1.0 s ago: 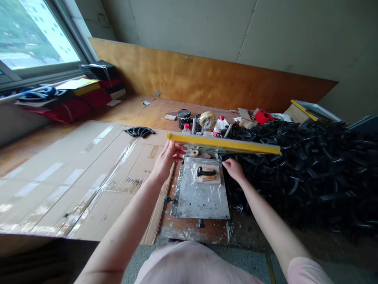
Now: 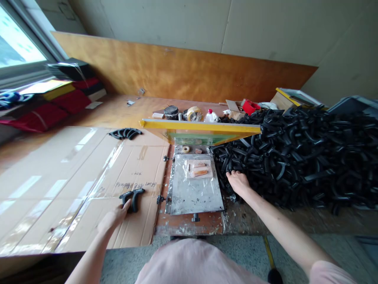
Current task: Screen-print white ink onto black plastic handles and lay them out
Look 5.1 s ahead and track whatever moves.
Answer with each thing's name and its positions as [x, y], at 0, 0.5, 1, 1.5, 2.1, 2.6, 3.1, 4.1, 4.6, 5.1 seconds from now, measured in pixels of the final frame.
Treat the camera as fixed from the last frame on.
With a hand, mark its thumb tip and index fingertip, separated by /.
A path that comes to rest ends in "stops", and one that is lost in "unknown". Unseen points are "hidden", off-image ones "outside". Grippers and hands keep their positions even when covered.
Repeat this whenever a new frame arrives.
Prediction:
screen-printing frame with green mesh: [198, 136] [198, 136] [199, 135] [198, 137] [194, 182] [193, 181] [194, 181] [194, 136] stops
small ink-covered squeegee: hidden hidden hidden hidden [191, 145] [192, 165] [192, 164] hidden hidden hidden
curved black plastic handle: hidden [198, 165] [192, 166] [189, 168] hidden hidden hidden [193, 169] hidden hidden
left hand: [131, 200]/[125, 212] [155, 146]/[158, 153] [150, 128]/[157, 144] [151, 132]/[160, 146] [170, 189]/[168, 181] [170, 189]/[169, 183] [169, 187]/[168, 182] [187, 184]/[191, 186] unknown
right hand: [234, 178]/[230, 176] [200, 165]/[206, 164] [191, 172]/[191, 159] [187, 175]/[186, 164] [202, 150]/[202, 139] [198, 166]/[196, 168] [195, 165]/[193, 164] [199, 173]/[198, 172] [243, 158]/[237, 155] [246, 152]/[245, 147]

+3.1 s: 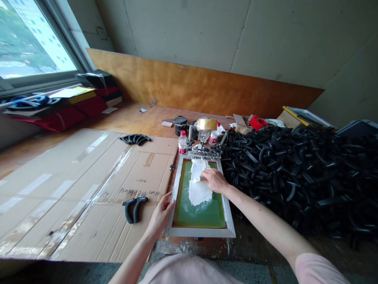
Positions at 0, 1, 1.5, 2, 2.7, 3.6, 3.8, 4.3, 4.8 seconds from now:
screen-printing frame with green mesh: [200, 195] [207, 150] [207, 150] [207, 150] [209, 165] [200, 196] [200, 195] [204, 189] [213, 151]
small ink-covered squeegee: [203, 177] hidden hidden hidden [205, 149] [202, 179] [199, 175] [203, 154] [203, 154]
curved black plastic handle: hidden [202, 182] hidden hidden [120, 212] stops
curved black plastic handle: hidden hidden hidden [259, 162] [202, 179] hidden hidden hidden [203, 180]
left hand: [175, 199]/[174, 193] [195, 198]/[197, 200] unknown
right hand: [202, 178]/[200, 176] [206, 186]/[204, 185] [252, 174]/[245, 171] [254, 168]/[254, 164] [215, 178]/[210, 177] [205, 180]/[203, 182] [204, 176]/[201, 178] [211, 152]/[211, 143] [208, 182]/[207, 178]

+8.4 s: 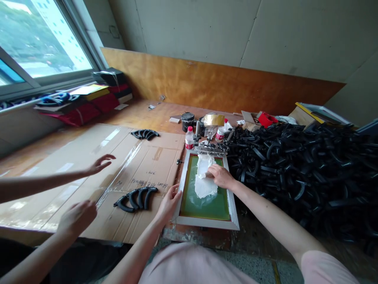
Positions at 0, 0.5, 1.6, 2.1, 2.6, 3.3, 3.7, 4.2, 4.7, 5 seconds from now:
screen-printing frame with green mesh: [206, 189] [214, 164] [228, 143] stops
small ink-covered squeegee: [209, 174] [210, 142] stops
curved black plastic handle: [148, 196] [148, 196] [148, 196] [148, 196] [148, 196] [150, 194] [149, 193] [150, 191] [142, 158] [146, 145]
curved black plastic handle: [140, 198] [140, 198] [140, 198] [140, 198] [140, 198] [140, 195] [140, 194] [141, 189] [135, 155] [140, 144]
curved black plastic handle: [132, 200] [132, 200] [132, 200] [132, 200] [132, 200] [131, 197] [131, 196] [132, 189] [128, 154] [133, 142]
curved black plastic handle: [122, 205] [122, 205] [122, 205] [122, 205] [122, 205] [119, 200] [119, 200] [121, 190] [119, 153] [127, 141]
curved black plastic handle: hidden hidden [123, 206] [114, 210] [113, 211] [111, 208] [110, 209] [113, 197] [114, 158] [122, 145]
left hand: [182, 191]/[181, 186] [174, 154]/[184, 157] [136, 205]/[138, 210] [119, 211]/[121, 217] [120, 209]/[119, 215] [135, 206]/[131, 201] [143, 203]/[137, 202] [140, 201]/[136, 198] [136, 164]/[133, 161] [141, 149]/[138, 147]
right hand: [210, 174]/[207, 174] [233, 150]/[232, 149] [227, 166]/[222, 163] [231, 166]/[226, 165] [209, 177]/[204, 174] [147, 207]/[144, 203] [147, 206]/[142, 202] [146, 204]/[140, 199] [137, 174]/[133, 163] [135, 171]/[134, 164]

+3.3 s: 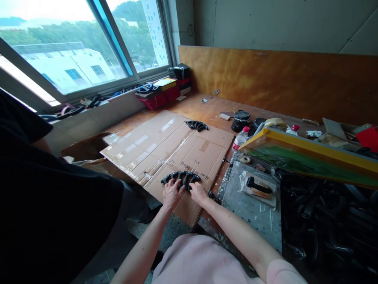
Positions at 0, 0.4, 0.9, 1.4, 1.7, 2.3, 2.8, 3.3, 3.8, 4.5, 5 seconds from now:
screen-printing frame with green mesh: [301, 157] [301, 157] [301, 157] [301, 157] [301, 157] [301, 157] [301, 157] [301, 157] [260, 197] [252, 200] [253, 200]
small ink-covered squeegee: [271, 150] [271, 150] [271, 150] [271, 150] [271, 150] [271, 150] [271, 150] [271, 150] [271, 150] [260, 184] [261, 189]
curved black plastic handle: [194, 180] [193, 179] [194, 177] [193, 147] [196, 136] [196, 132] [198, 135] stops
curved black plastic handle: [187, 178] [187, 177] [188, 173] [188, 142] [192, 133] [192, 129] [195, 133] stops
curved black plastic handle: [181, 177] [181, 176] [183, 171] [184, 140] [188, 131] [189, 127] [191, 133] stops
curved black plastic handle: [175, 177] [174, 176] [176, 169] [179, 138] [184, 129] [185, 126] [188, 132] stops
curved black plastic handle: [167, 180] [166, 180] [169, 171] [174, 140] [179, 131] [181, 127] [184, 132] stops
left hand: [183, 186]/[180, 180] [189, 186]/[184, 183] [186, 183]/[183, 179] [188, 150]/[185, 147] [193, 139]/[190, 136] [193, 134]/[190, 132] [214, 195]/[209, 200] [243, 180]/[238, 174] [236, 182]/[234, 182] [228, 194]/[224, 188] [228, 195]/[225, 188]
right hand: [191, 191]/[189, 186] [191, 190]/[187, 184] [190, 187]/[186, 181] [188, 159]/[186, 149] [187, 157]/[186, 150] [183, 172]/[179, 167] [250, 220]/[242, 211] [314, 205]/[302, 198] [316, 186]/[309, 179] [266, 186]/[263, 188] [263, 189]/[261, 190]

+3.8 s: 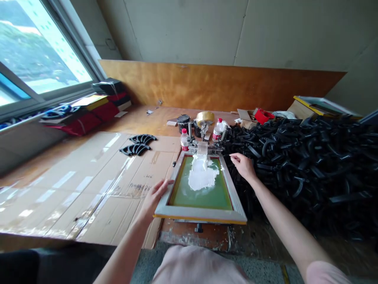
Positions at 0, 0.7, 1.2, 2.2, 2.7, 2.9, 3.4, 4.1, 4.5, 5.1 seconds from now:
screen-printing frame with green mesh: [201, 184] [200, 189] [200, 189] [204, 144] [204, 144] [204, 144] [204, 144] [200, 189] stops
small ink-covered squeegee: [203, 149] [201, 173] [202, 176] hidden hidden hidden hidden [198, 152] [197, 171] [195, 167]
curved black plastic handle: hidden hidden hidden [194, 175] [154, 198] [150, 201] stops
left hand: [167, 181]/[173, 181] [174, 195]/[175, 190] [174, 195]/[175, 190] [188, 183]/[194, 188] [157, 200]/[148, 207] [161, 193]/[152, 200] [162, 135]/[168, 148] [175, 197]/[174, 188] stops
right hand: [232, 159]/[229, 155] [205, 173]/[204, 175] [203, 176]/[202, 177] [197, 183]/[197, 181] [253, 168]/[248, 169] [227, 176]/[224, 172] [202, 177]/[200, 177] [203, 156]/[203, 146] [205, 173]/[204, 175] [201, 173]/[198, 170]

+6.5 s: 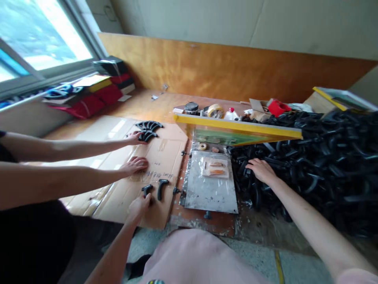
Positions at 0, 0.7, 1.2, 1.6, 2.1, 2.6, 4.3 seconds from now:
screen-printing frame with green mesh: [224, 134] [224, 134] [222, 141] [218, 160] [209, 181] [210, 180] [217, 135]
small ink-covered squeegee: hidden hidden [217, 131] [217, 131] [209, 147] [207, 158] hidden
curved black plastic handle: hidden [212, 166] [209, 165] hidden hidden hidden [141, 197]
left hand: [150, 194]/[149, 202] [168, 161]/[168, 167] [178, 131]/[182, 146] [176, 148]/[187, 154] [185, 182]/[184, 176] [185, 182]/[184, 177] [147, 198]/[143, 206]
right hand: [253, 168]/[245, 168] [217, 170]/[214, 167] [213, 170]/[209, 162] unknown

